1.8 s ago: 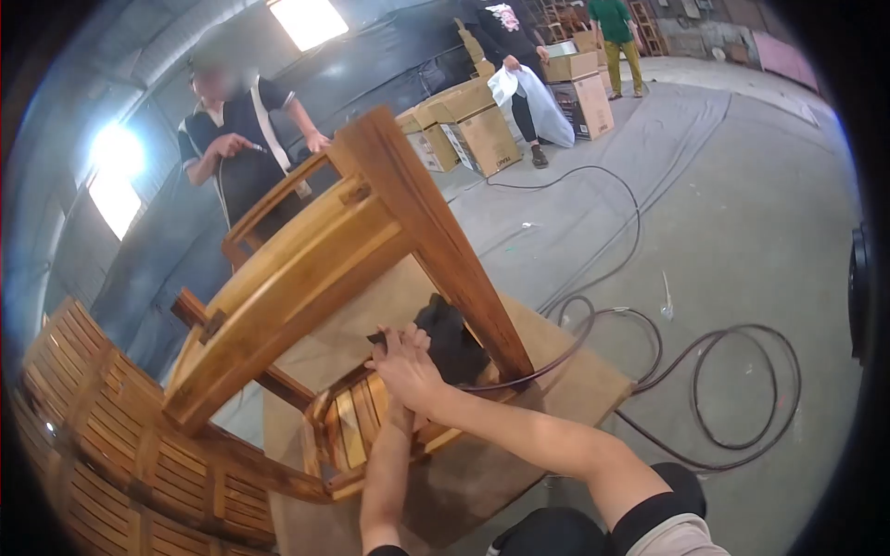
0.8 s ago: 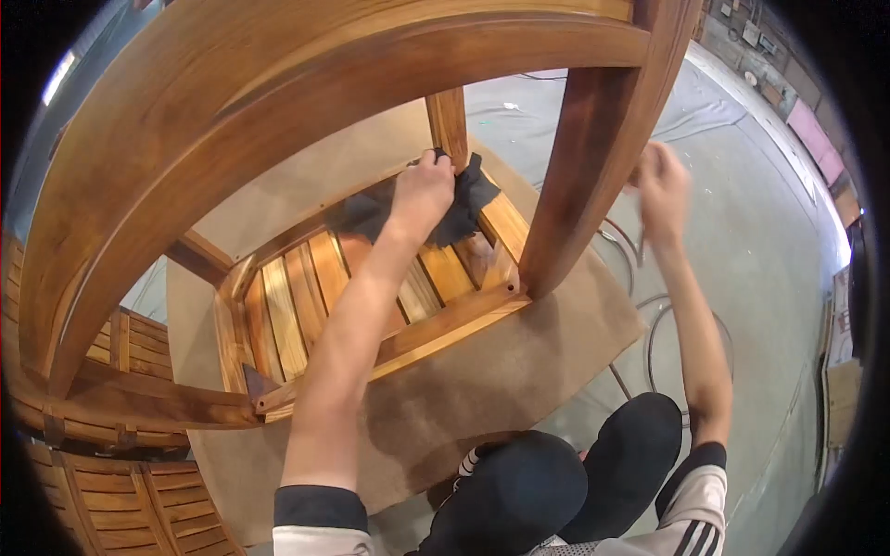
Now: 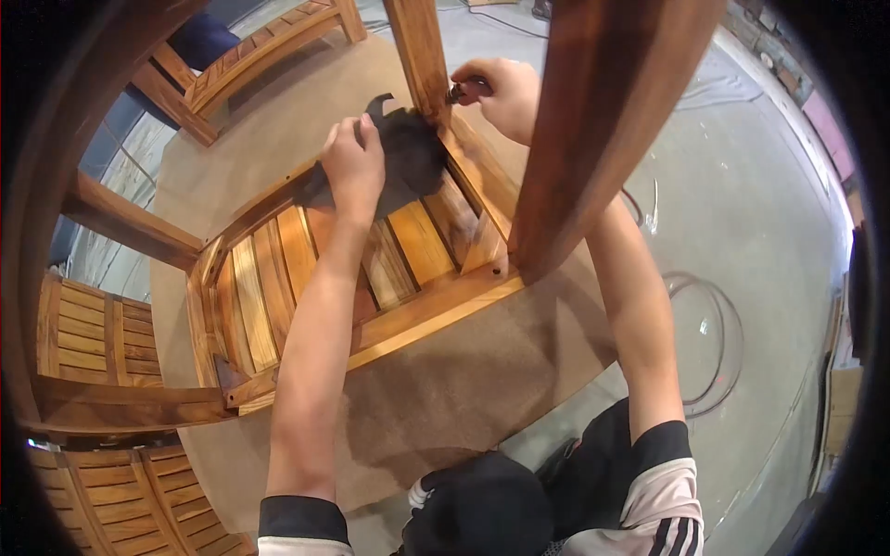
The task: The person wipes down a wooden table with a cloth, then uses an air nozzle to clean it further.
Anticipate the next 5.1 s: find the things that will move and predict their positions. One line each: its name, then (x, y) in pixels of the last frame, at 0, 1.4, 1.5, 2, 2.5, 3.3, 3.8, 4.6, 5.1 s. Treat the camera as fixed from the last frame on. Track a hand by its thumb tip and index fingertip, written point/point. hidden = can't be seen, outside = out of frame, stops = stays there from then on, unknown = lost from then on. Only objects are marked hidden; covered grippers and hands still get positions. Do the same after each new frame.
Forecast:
black cloth: (403, 156) (355, 182) (322, 194) (333, 186) (348, 194) (332, 203) (349, 197) (368, 182) (366, 184)
metal air nozzle with dark red hose: (466, 92) (615, 95) (627, 88) (632, 122) (635, 159) (653, 159) (666, 185) (754, 202) (773, 224)
left hand: (366, 115)/(361, 125) (321, 160)/(314, 160) (273, 182)/(292, 169) (273, 172)/(295, 168) (477, 98)/(472, 73) (447, 109)/(438, 103) (424, 98)/(449, 98) (332, 168)/(324, 180) (333, 165)/(323, 175)
right hand: (474, 84)/(457, 77) (606, 89)/(579, 78) (611, 78)/(584, 69) (601, 52)/(597, 50) (633, 57)/(633, 41) (655, 39)/(651, 37) (675, 61)/(667, 63) (786, 79)/(759, 65) unknown

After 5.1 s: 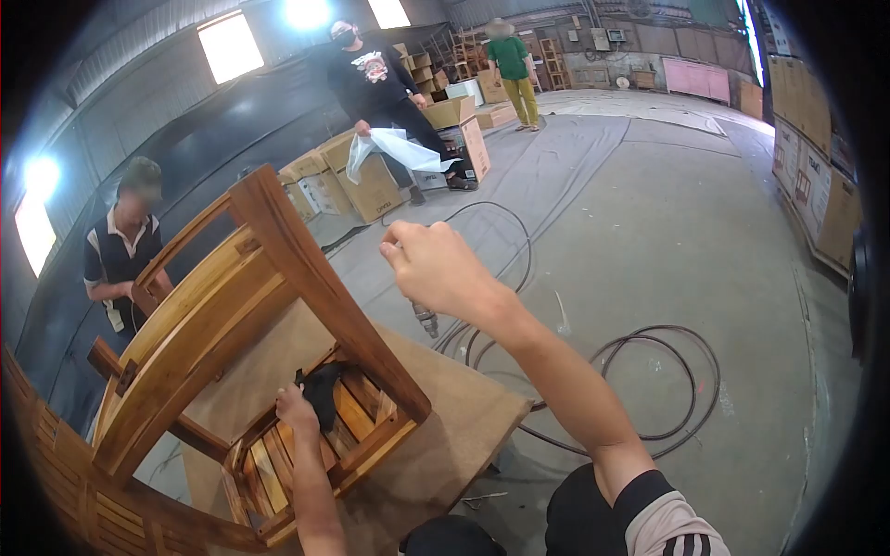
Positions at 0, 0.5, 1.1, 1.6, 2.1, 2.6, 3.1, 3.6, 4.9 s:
black cloth: (321, 393) (302, 430) (288, 443) (301, 442) (305, 446) (304, 446) (306, 451) (317, 460) (312, 463)
metal air nozzle with dark red hose: (424, 316) (375, 410) (338, 402) (306, 374) (298, 369) (284, 383) (262, 400) (229, 433) (235, 433)
left hand: (298, 385)/(294, 392) (276, 436)/(280, 437) (253, 455)/(254, 457) (272, 455)/(265, 454) (273, 455)/(267, 455) (273, 458)/(269, 456) (263, 454)/(263, 452) (275, 461)/(270, 460) (274, 457)/(271, 456)
right hand: (389, 244)/(396, 247) (311, 355)/(318, 347) (311, 364)/(313, 359) (293, 346)/(299, 350) (295, 364)/(300, 362) (284, 375)/(292, 380) (259, 393)/(268, 397) (226, 424)/(234, 427) (235, 425)/(241, 430)

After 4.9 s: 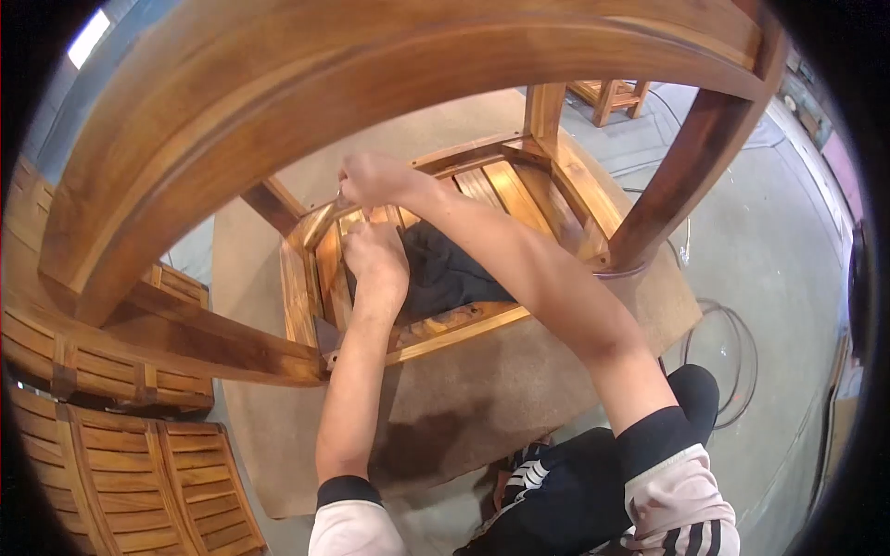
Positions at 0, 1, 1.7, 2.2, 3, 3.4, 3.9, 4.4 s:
black cloth: (438, 272) (382, 232) (415, 227) (481, 213) (503, 206) (458, 209) (393, 217) (466, 174)
left hand: (382, 248)/(377, 245) (339, 209)/(335, 204) (398, 190)/(402, 179) (491, 165)/(495, 156) (503, 161)/(505, 153) (423, 175)/(422, 165) (337, 199)/(337, 198) (497, 129)/(491, 132)
right hand: (352, 187)/(355, 197) (677, 398)/(700, 386) (662, 386)/(666, 365) (619, 374)/(621, 350) (625, 343)/(639, 347) (630, 349)/(650, 353) (647, 311)/(663, 321) (656, 294)/(663, 302)

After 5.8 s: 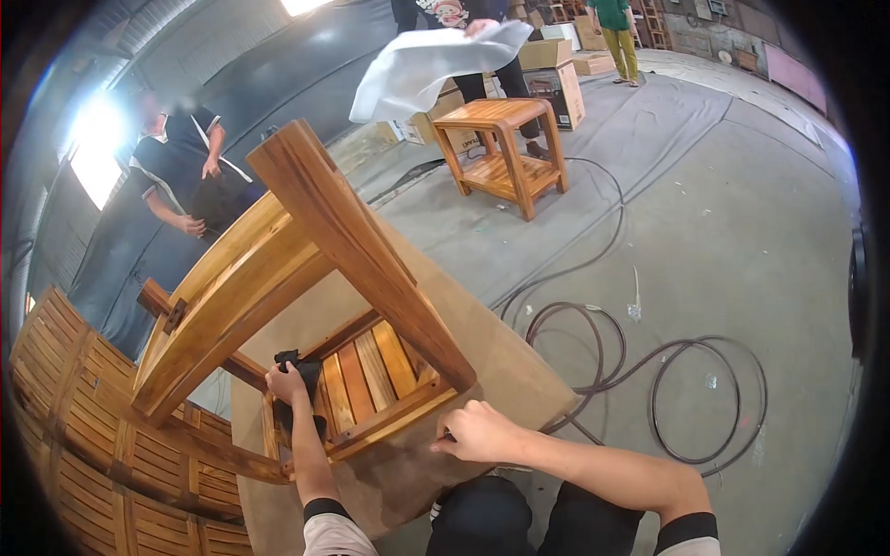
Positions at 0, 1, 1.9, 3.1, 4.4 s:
black cloth: (302, 389) (330, 368) (330, 367) (313, 420) (318, 371)
left hand: (287, 365)/(278, 367) (379, 326)/(380, 313) (384, 316)/(373, 318) (297, 375)/(296, 376) (354, 333)/(353, 331)
right hand: (437, 448)/(456, 439) (428, 444)/(444, 437) (421, 449)/(436, 444) (418, 450)/(436, 442) (433, 439)/(447, 433)

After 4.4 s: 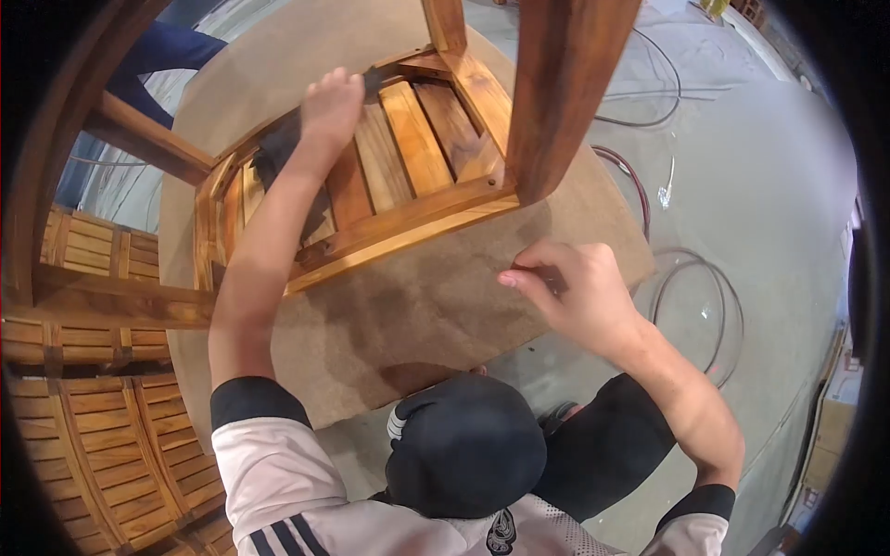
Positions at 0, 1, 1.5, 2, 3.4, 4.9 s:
black cloth: (282, 146) (285, 136) (274, 110) hidden (266, 255) (271, 247)
metal air nozzle with dark red hose: (551, 281) (503, 312) (450, 344) hidden (308, 126) (265, 130)
left hand: (352, 92)/(349, 90) (398, 56)/(381, 55) (393, 38)/(368, 40) (386, 36)/(371, 27) (242, 190)/(239, 191) (220, 179)/(221, 181)
right hand: (507, 278)/(528, 272) (499, 275)/(530, 263) (433, 488)/(467, 454) (394, 499)/(419, 464) (253, 158)/(304, 137) (263, 126)/(262, 127)

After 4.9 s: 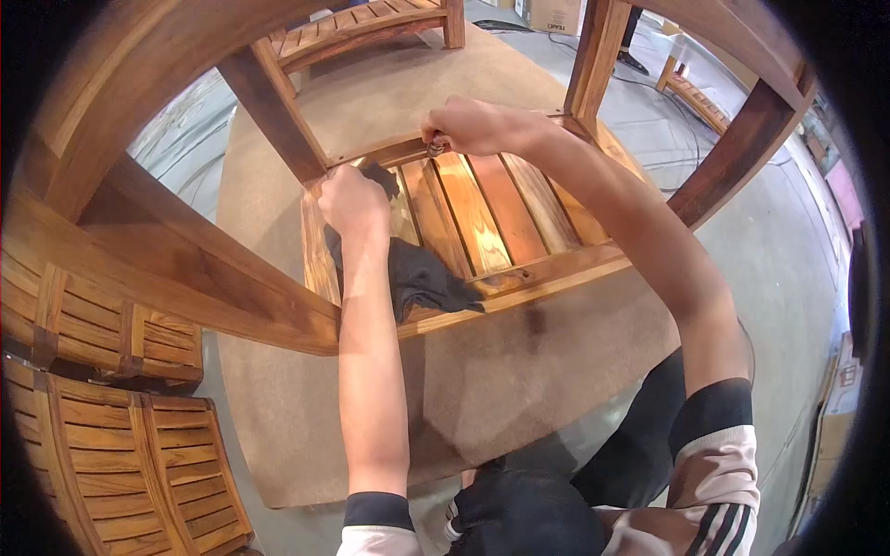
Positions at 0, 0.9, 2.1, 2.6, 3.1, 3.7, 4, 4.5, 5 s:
metal air nozzle with dark red hose: (437, 145) (459, 136) (512, 127) (524, 128) (546, 125) (477, 123) (510, 121) (508, 124) (469, 135)
left hand: (359, 181)/(355, 184) (363, 176)/(360, 179) (367, 176)/(360, 177) (369, 176)/(361, 176) (367, 177)/(360, 176) (378, 164)/(367, 155) (374, 163)/(367, 147) (374, 161)/(376, 141) (376, 161)/(381, 127)
right hand: (439, 139)/(432, 140) (467, 129)/(455, 127) (522, 126)/(508, 118) (535, 122)/(522, 117) (557, 113)/(544, 109) (484, 116)/(476, 113) (518, 111)/(509, 105) (519, 118)/(509, 113) (484, 130)/(466, 124)

